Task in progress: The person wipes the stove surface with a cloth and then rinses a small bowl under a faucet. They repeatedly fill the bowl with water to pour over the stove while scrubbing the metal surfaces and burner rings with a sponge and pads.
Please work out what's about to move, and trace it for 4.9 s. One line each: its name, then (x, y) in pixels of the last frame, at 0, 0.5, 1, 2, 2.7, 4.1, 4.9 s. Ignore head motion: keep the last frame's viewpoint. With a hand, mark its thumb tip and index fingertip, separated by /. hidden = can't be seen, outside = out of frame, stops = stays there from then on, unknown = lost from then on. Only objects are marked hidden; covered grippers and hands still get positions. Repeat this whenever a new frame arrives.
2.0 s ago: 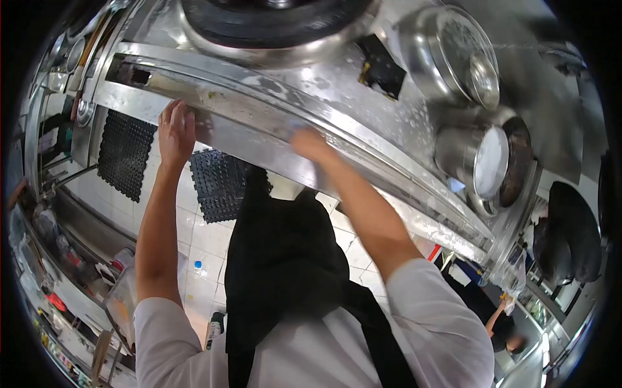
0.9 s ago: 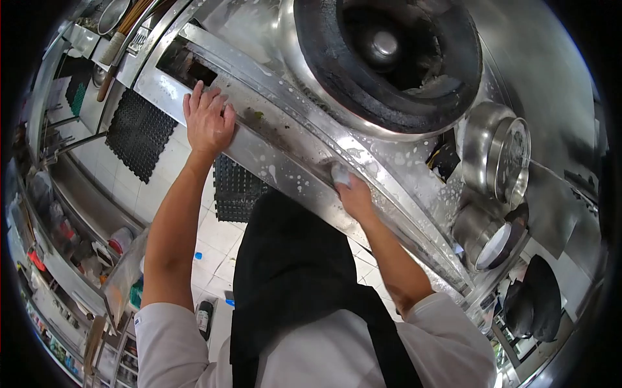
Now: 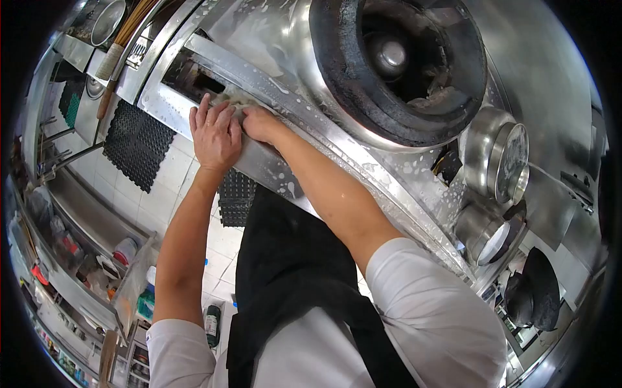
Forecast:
green scouring sponge: (239, 113) (236, 101) (229, 100) (193, 84) (194, 78) (305, 157) (449, 207)
left hand: (234, 119)/(233, 106) (219, 114)/(219, 97) (207, 117)/(200, 92) (201, 118)/(186, 89) (197, 115)/(181, 89) (203, 115)/(198, 93) (411, 201)/(423, 188)
right hand: (246, 118)/(243, 114) (233, 116)/(238, 114) (227, 107)/(229, 99) (193, 90)/(195, 93) (188, 85)/(196, 80) (314, 167)/(311, 163) (458, 215)/(454, 211)

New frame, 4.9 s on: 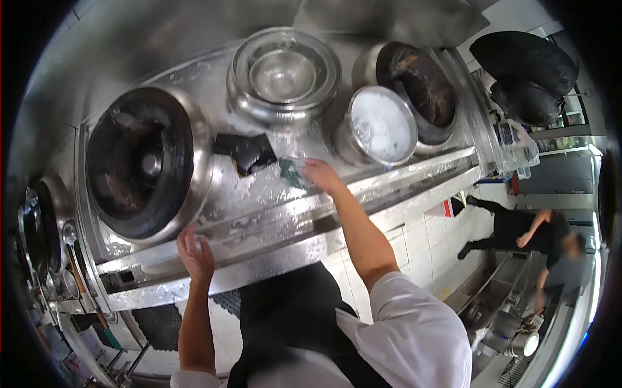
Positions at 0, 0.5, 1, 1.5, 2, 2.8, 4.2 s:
small steel bowl: (283, 76) (278, 79) (295, 64) (271, 27) (247, 21) (276, 74) (240, 52)
left hand: (201, 240)/(193, 226) (237, 206)/(231, 192) (245, 195)/(228, 176) (252, 230)/(229, 211) (254, 231)/(229, 210) (220, 146)/(210, 125) (221, 200)/(220, 196)
right hand: (302, 167)/(299, 169) (294, 75)/(298, 74) (316, 62)/(320, 51) (291, 31)/(293, 22) (269, 25)/(271, 1) (290, 81)/(288, 80) (253, 63)/(250, 61)

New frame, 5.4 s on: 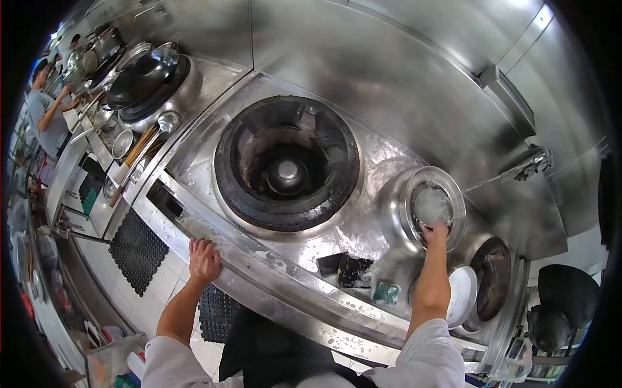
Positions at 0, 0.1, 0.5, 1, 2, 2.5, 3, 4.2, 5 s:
small steel bowl: (432, 207) (437, 202) (408, 141) (306, 70) (208, 101) (401, 145) (427, 217) (473, 206) (419, 209)
left hand: (217, 254)/(215, 245) (217, 253)/(214, 244) (194, 236)/(191, 227) (169, 213)/(168, 205) (166, 213)/(165, 203) (178, 212)/(175, 203) (369, 257)/(373, 241) unknown
right hand: (434, 218)/(436, 215) (438, 218)/(437, 210) (409, 157)/(404, 152) (307, 78)/(306, 80) (218, 98)/(221, 85) (413, 166)/(429, 146) (441, 224)/(449, 216) (471, 222)/(469, 216) (426, 220)/(426, 216)

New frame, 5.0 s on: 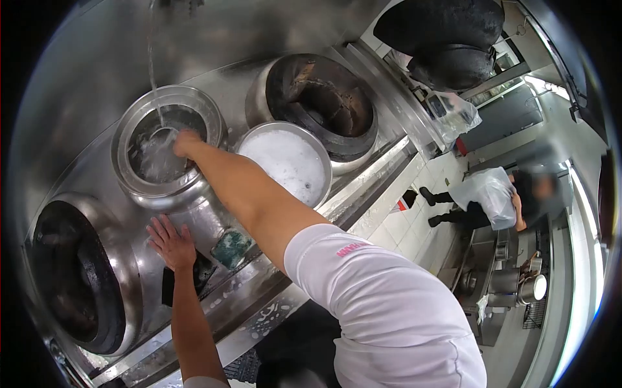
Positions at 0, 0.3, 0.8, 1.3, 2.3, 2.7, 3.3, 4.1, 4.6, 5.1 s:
small steel bowl: (163, 151) (158, 127) (318, 64) (400, 107) (410, 145) (405, 155) (445, 167) (422, 171) (411, 179) (327, 267)
left hand: (182, 227)/(161, 216) (181, 226)/(161, 214) (216, 237)/(201, 228) (253, 241)/(233, 232) (355, 203)/(352, 181) (345, 189)/(344, 186) (358, 191)/(346, 183) (400, 190)/(396, 178) (390, 201)/(381, 190) (309, 283)/(286, 277)
right hand: (179, 150)/(179, 144) (176, 126)/(173, 126) (330, 74)/(323, 72) (402, 119)/(403, 119) (423, 150)/(418, 145) (419, 161)/(413, 155) (451, 179)/(447, 178) (436, 173)/(428, 164) (426, 180)/(417, 166) (349, 253)/(332, 235)

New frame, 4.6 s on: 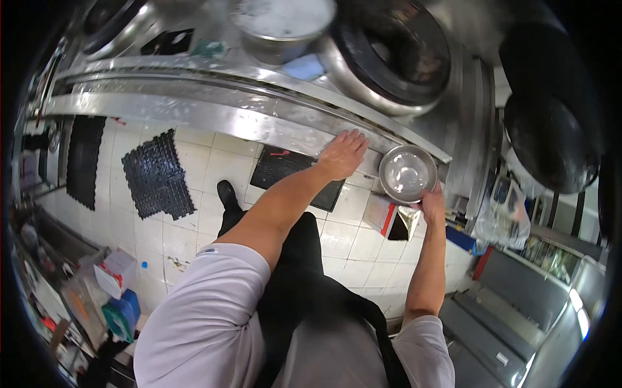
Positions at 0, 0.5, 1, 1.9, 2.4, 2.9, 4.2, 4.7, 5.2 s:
small steel bowl: (407, 174) (225, 101) (166, 23) outside outside (102, 75) (148, 74) (105, 43) outside
long slotted steel drain cover: (243, 74) (243, 74) (243, 74) (243, 74) (243, 74) (243, 74) (243, 74) (176, 65) (182, 62)
left hand: (362, 158)/(366, 139) (210, 117)/(203, 90) (123, 88)/(109, 88) (112, 92)/(103, 88) (110, 91)/(102, 89) (89, 93)/(83, 93) (105, 89)/(107, 88) (129, 64)/(133, 56) (129, 70)/(133, 61)
right hand: (421, 192)/(428, 173) (250, 105)/(254, 72) (176, 34)/(186, 16) outside outside (104, 78)/(110, 72) (148, 86)/(169, 65) (111, 48)/(121, 18) (166, 12)/(173, 10)

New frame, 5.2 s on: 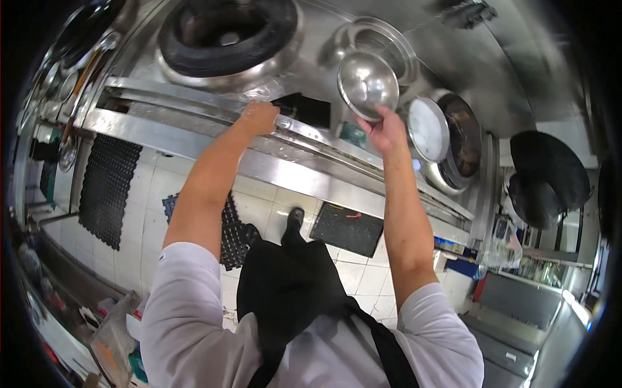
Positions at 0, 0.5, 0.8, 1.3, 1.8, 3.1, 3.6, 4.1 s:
small steel bowl: (367, 85) (405, 59) (397, 57) (397, 57) (397, 57) (378, 55) (378, 54) (386, 45)
long slotted steel drain cover: (301, 129) (322, 153) (322, 162) (313, 162) (324, 165) (321, 177) (292, 166) (290, 161)
left hand: (271, 128)/(272, 117) (314, 146)/(316, 134) (324, 141)/(327, 137) (317, 140)/(326, 135) (330, 150)/(335, 136) (322, 149)/(331, 137) stops
right hand: (375, 108)/(369, 103) (413, 69)/(411, 65) (413, 74)/(415, 70) (370, 155)/(366, 155) (379, 164)/(377, 161) (395, 61)/(398, 60) (391, 63)/(388, 64) (388, 56)/(388, 56)

